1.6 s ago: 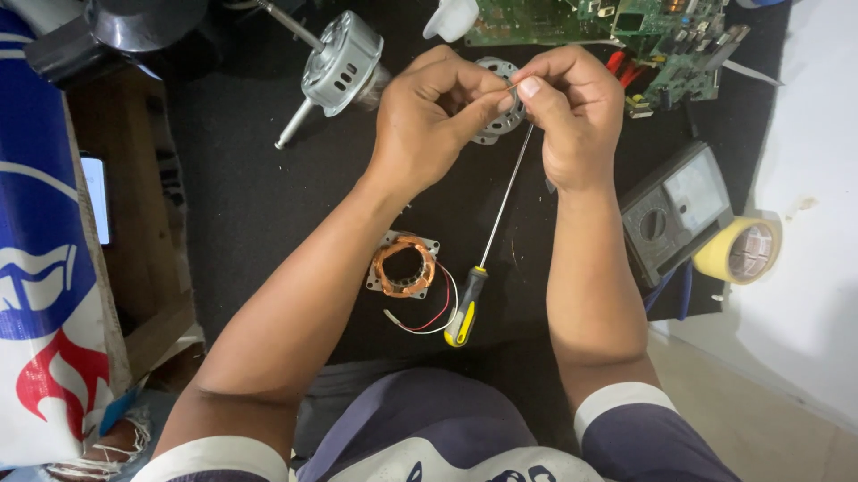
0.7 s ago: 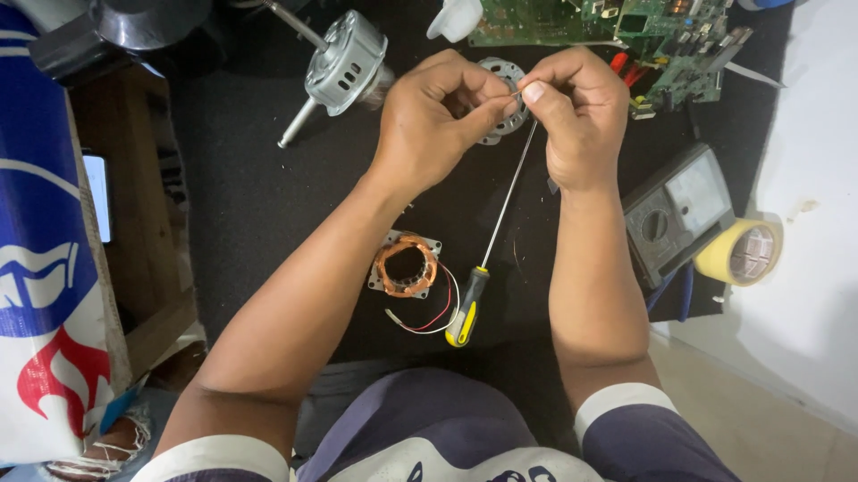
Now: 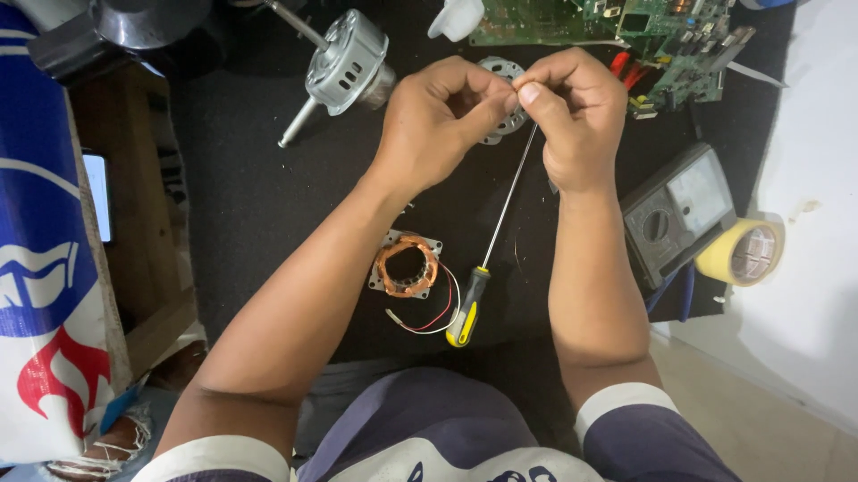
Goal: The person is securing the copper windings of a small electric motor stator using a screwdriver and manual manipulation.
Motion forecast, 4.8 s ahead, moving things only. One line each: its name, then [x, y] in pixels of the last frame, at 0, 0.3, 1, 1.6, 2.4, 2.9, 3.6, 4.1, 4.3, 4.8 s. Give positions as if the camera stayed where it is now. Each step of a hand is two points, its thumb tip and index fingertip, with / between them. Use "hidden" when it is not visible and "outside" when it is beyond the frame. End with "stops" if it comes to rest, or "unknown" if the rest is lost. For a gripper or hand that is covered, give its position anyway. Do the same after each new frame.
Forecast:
thin copper wire strand: [515, 88] [515, 87] [520, 101] [521, 86] [531, 79] [534, 78] [527, 84] [527, 86] [516, 87] [516, 87]
left hand: [516, 97]/[506, 104] [513, 97]/[506, 105] [517, 109]/[508, 115] [511, 94]/[511, 97] [512, 97]/[518, 87] [510, 110]/[513, 101] [513, 109]/[516, 95] [513, 102]/[514, 94] [510, 106]/[512, 105] [510, 101]/[509, 99]
right hand: [526, 84]/[521, 87] [527, 83]/[518, 87] [530, 99]/[538, 106] [533, 85]/[531, 86] [545, 76]/[533, 79] [561, 72]/[549, 66] [546, 77]/[547, 70] [543, 79]/[546, 71] [533, 86]/[534, 83] [531, 76]/[526, 82]

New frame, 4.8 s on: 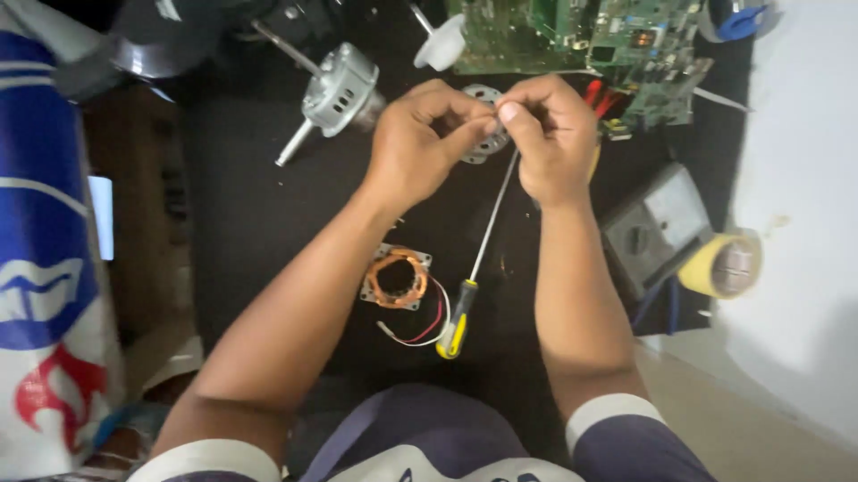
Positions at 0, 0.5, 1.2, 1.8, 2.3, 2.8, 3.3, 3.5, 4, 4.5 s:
thin copper wire strand: [496, 111] [495, 108] [493, 102] [489, 102] [487, 101] [487, 89] [481, 89] [484, 89] [488, 90] [492, 90]
left hand: [491, 123]/[489, 121] [490, 122]/[497, 122] [489, 116]/[487, 114] [481, 105]/[480, 95] [477, 106]/[475, 92] [470, 98]/[467, 85] [458, 90]/[458, 77] [457, 85]/[456, 76] [468, 94]/[469, 76] [469, 101]/[443, 107]
right hand: [509, 101]/[505, 106] [506, 106]/[503, 110] [500, 101]/[498, 103] [490, 109]/[492, 112] [492, 110]/[496, 107] [494, 101]/[499, 102] [500, 100]/[504, 91] [508, 94]/[509, 86] [508, 97]/[507, 98] [479, 125]/[476, 121]

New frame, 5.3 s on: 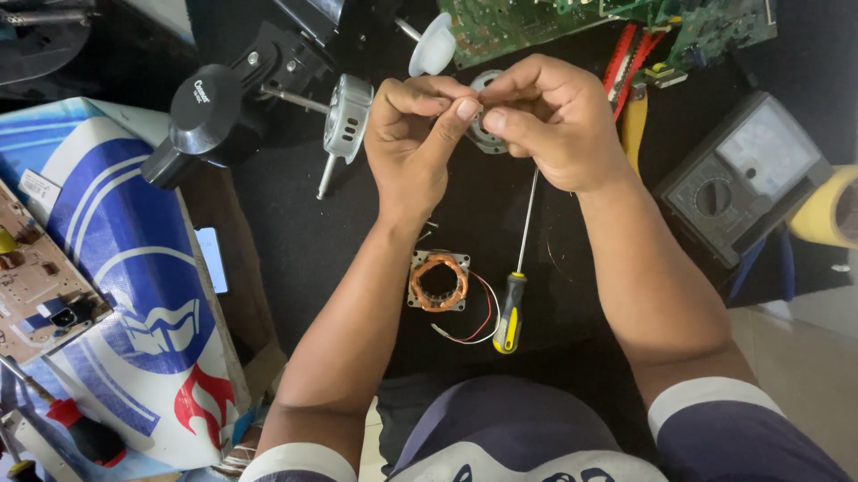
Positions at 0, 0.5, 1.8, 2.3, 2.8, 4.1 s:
thin copper wire strand: [480, 98] [483, 99] hidden hidden hidden [507, 90]
left hand: [467, 106]/[437, 117] [474, 107]/[438, 97] [483, 115]/[488, 99] [501, 103]/[503, 77] [509, 113]/[509, 86] [485, 120]/[497, 110]
right hand: [487, 115]/[485, 99] [490, 103]/[491, 97] [508, 90]/[520, 88] unknown

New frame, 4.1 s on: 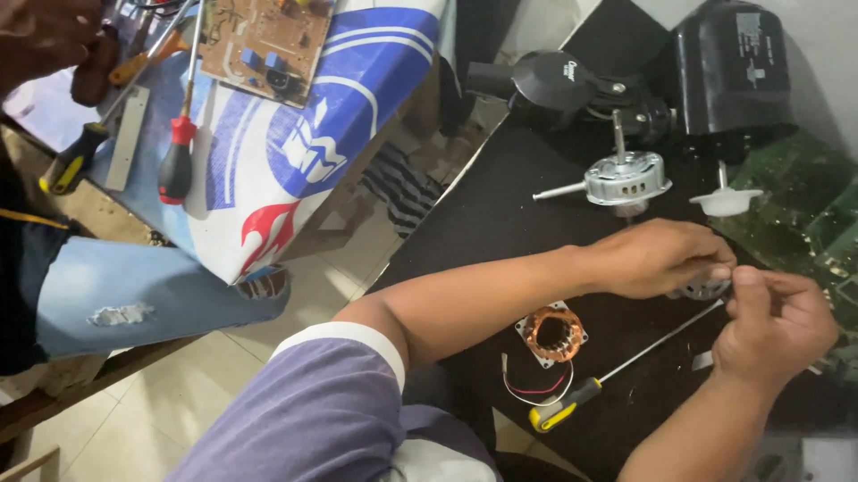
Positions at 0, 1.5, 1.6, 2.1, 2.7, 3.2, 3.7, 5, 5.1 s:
thin copper wire strand: [733, 269] [747, 264] [752, 266] [750, 267] [750, 265] [740, 273] [751, 265] stops
left hand: [723, 275]/[725, 275] [739, 266]/[734, 273] [745, 278]/[741, 274] [742, 273]/[738, 278] [747, 268]/[739, 268] [748, 287]/[749, 274] [749, 264]/[736, 273] [748, 285]/[752, 272] [744, 277]/[742, 272]

